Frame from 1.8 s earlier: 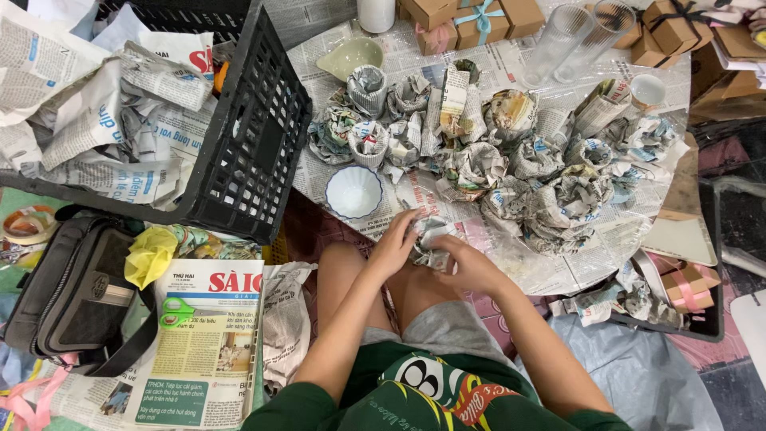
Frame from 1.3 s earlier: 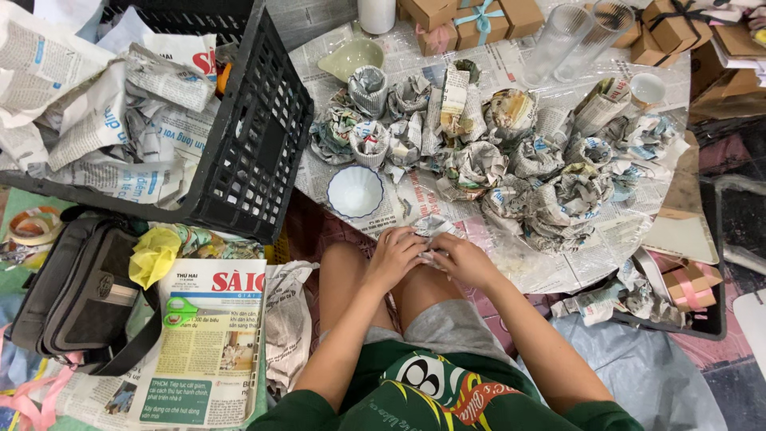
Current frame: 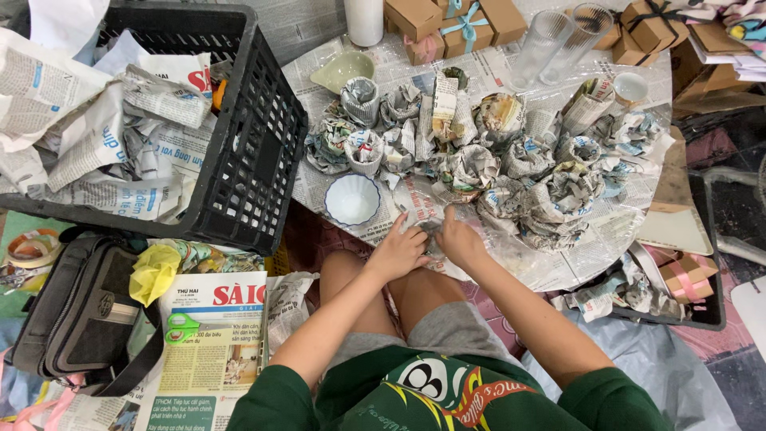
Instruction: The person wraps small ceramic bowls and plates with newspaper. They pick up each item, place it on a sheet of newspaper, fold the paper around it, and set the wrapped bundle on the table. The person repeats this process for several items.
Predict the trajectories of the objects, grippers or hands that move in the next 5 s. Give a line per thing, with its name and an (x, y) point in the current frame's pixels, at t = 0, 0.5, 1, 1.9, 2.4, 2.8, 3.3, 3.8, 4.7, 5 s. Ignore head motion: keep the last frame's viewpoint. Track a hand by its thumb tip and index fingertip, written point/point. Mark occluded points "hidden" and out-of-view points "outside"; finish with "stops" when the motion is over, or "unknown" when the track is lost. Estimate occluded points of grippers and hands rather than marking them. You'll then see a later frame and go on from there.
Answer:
left hand: (428, 263)/(419, 247) (429, 263)/(421, 248) (432, 259)/(421, 245) (434, 262)/(429, 259) (436, 260)/(427, 251) (425, 271)/(424, 257) (424, 261)/(423, 260) (429, 256)/(433, 239) (420, 262)/(428, 255) (425, 266)/(424, 258)
right hand: (439, 232)/(451, 220) (435, 229)/(443, 229) (442, 230)/(449, 234) (443, 235)/(439, 224) (427, 277)/(436, 218) (426, 270)/(432, 222) (424, 273)/(427, 225) (425, 266)/(427, 226) (423, 268)/(428, 227) (433, 246)/(438, 219)

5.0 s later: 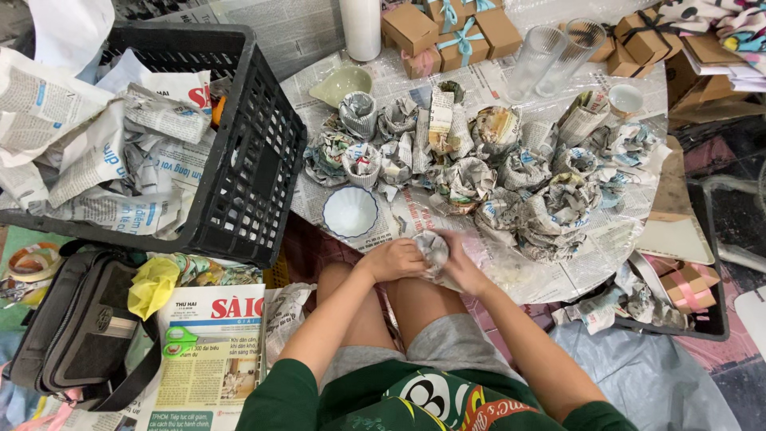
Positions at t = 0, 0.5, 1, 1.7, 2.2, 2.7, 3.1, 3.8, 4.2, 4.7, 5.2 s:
left hand: (423, 275)/(421, 267) (427, 273)/(424, 264) (427, 274)/(425, 262) (424, 274)/(420, 263) (420, 272)/(420, 260) (424, 268)/(418, 256) (421, 273)/(416, 263) (424, 266)/(422, 258) (424, 262)/(423, 258) (417, 250)/(411, 232) (419, 249)/(413, 230)
right hand: (430, 255)/(435, 228) (438, 242)/(435, 229) (433, 235)/(431, 227) (430, 235)/(432, 225) (436, 241)/(429, 224) (431, 265)/(430, 253) (436, 275)/(429, 257) (435, 265)/(432, 257) (433, 274)/(431, 263) (434, 274)/(432, 267) (419, 282)/(442, 228)

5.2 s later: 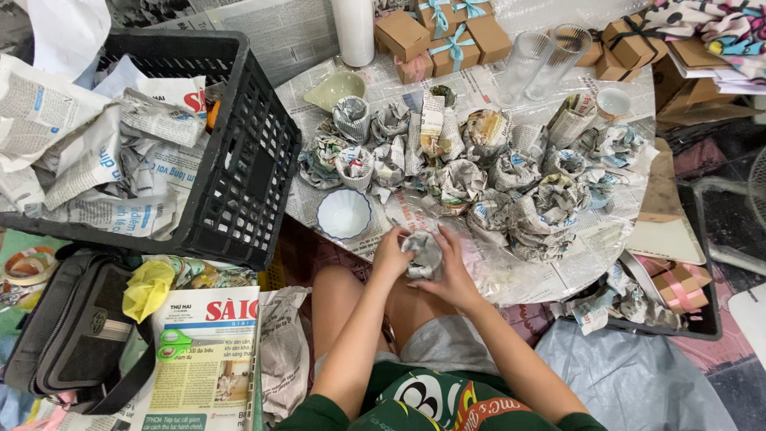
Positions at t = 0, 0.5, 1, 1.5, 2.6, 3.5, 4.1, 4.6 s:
small newspaper-wrapped cup: (421, 255) (428, 255) (444, 256) (475, 257) (578, 228) (587, 230) stops
white scalloped bowl with blue rim: (343, 214) (343, 214) (343, 214) (343, 214) (343, 214) (337, 216) (341, 219) (377, 224)
left hand: (414, 253)/(407, 234) (407, 234)/(429, 237) (422, 232)/(448, 242) (457, 223)/(483, 237) (530, 246)/(539, 221) (325, 232)/(299, 228) (326, 233)/(319, 228) (362, 239)/(353, 232)
right hand: (412, 286)/(434, 232) (417, 278)/(433, 227) (440, 288)/(449, 221) (464, 281)/(486, 227) (595, 230)/(604, 224) (399, 241)/(401, 226) (359, 229)/(359, 217) (397, 236)/(395, 225)

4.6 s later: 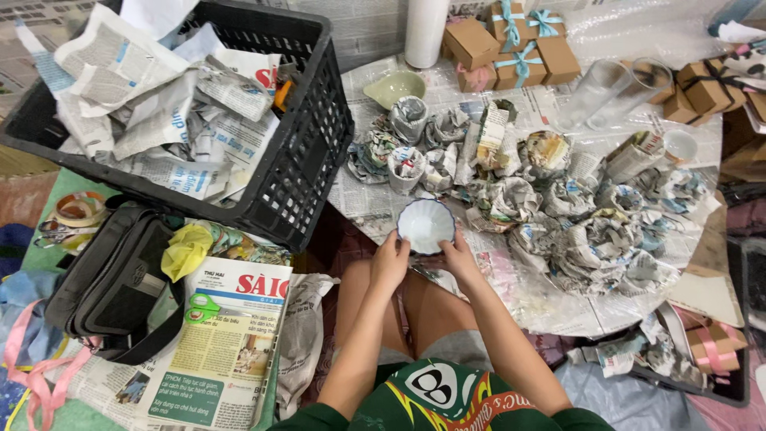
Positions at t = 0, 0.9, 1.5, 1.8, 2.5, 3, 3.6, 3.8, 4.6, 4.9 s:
white scalloped bowl with blue rim: (426, 226) (448, 236) (435, 227) stops
long newspaper strip with blue headline: (159, 119) (159, 119) (159, 119) (159, 119) (159, 119) (159, 119) (123, 107) (128, 102) (164, 105) (178, 108)
crumpled newspaper piece with colour print: hidden hidden hidden hidden (217, 77) (217, 77) (151, 50) (187, 53) (228, 90) (237, 84)
small white paper sheet: hidden hidden hidden hidden hidden hidden (100, 87) (164, 96) (190, 86) (186, 63)
left hand: (407, 239)/(397, 230) (430, 247)/(418, 235) (278, 199)/(273, 179) (201, 154)/(193, 134) (243, 159)/(227, 142) (239, 157)/(215, 139) (221, 126)/(194, 104) (220, 116)/(202, 102) (198, 135)/(186, 124) (192, 132)/(181, 122)
right hand: (442, 242)/(439, 231) (468, 249)/(481, 243) (380, 194)/(390, 178) (263, 152)/(260, 135) (288, 119)/(302, 99) (275, 153)/(282, 140) (199, 81)/(200, 84) (237, 77)/(241, 77) (280, 62)/(274, 50) (269, 123)/(258, 95)

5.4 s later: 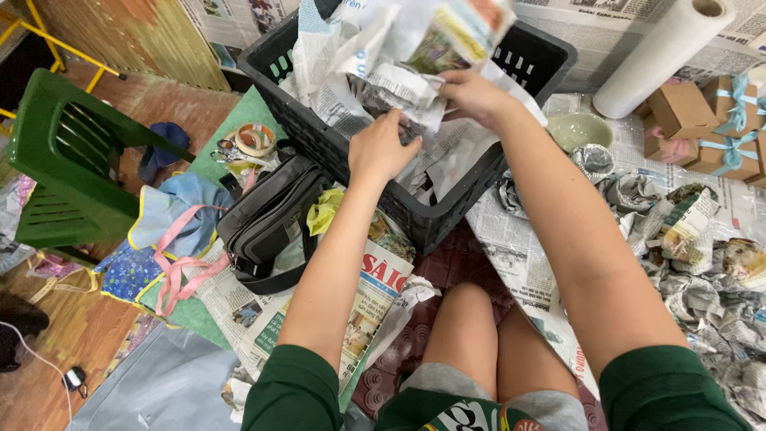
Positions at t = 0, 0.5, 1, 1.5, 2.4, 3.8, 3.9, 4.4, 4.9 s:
long newspaper strip with blue headline: (365, 48) (369, 71) (358, 102) (386, 111) (428, 79) (714, 317) (716, 324) (700, 346) (724, 372)
crumpled newspaper piece with colour print: (419, 78) (435, 111) (427, 111) (514, 170) hidden hidden hidden hidden hidden
left hand: (420, 144)/(398, 127) (402, 139)/(396, 97) (419, 134)/(402, 105) (476, 196)/(488, 151) (409, 97)/(410, 77) (517, 254)/(503, 229) (534, 266)/(503, 236) (520, 269)/(518, 259) (492, 262)/(500, 254)
right hand: (436, 86)/(429, 85) (480, 121)/(510, 108) (483, 136)/(476, 117) (504, 246)/(578, 167) (470, 65)/(483, 62) outside outside outside outside

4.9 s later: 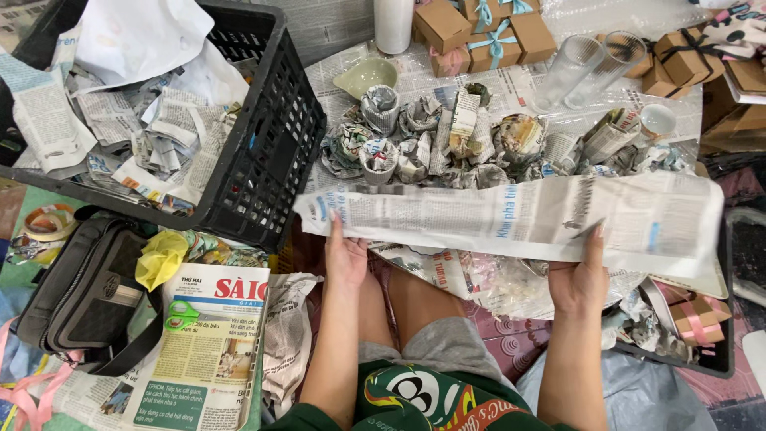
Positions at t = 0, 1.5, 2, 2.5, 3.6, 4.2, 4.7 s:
long newspaper strip with blue headline: (509, 218) (451, 250) (417, 232) (423, 202) (379, 208) (390, 207) (304, 241)
small tan cup with white inside: (656, 122) (656, 122) (656, 122) (653, 127) (687, 95) (470, 208) (352, 235)
left hand: (335, 220)/(342, 210) (448, 276)/(465, 260) (436, 229)/(436, 220) (438, 204)/(432, 192) (408, 215)/(408, 204) (399, 225)/(422, 215) (350, 240)/(337, 227)
right hand: (600, 233)/(594, 217) (621, 226)/(582, 245) (557, 213)/(538, 212) (658, 149)/(666, 134) (698, 82)/(708, 82) (474, 249)/(477, 238) (466, 237)/(465, 229)

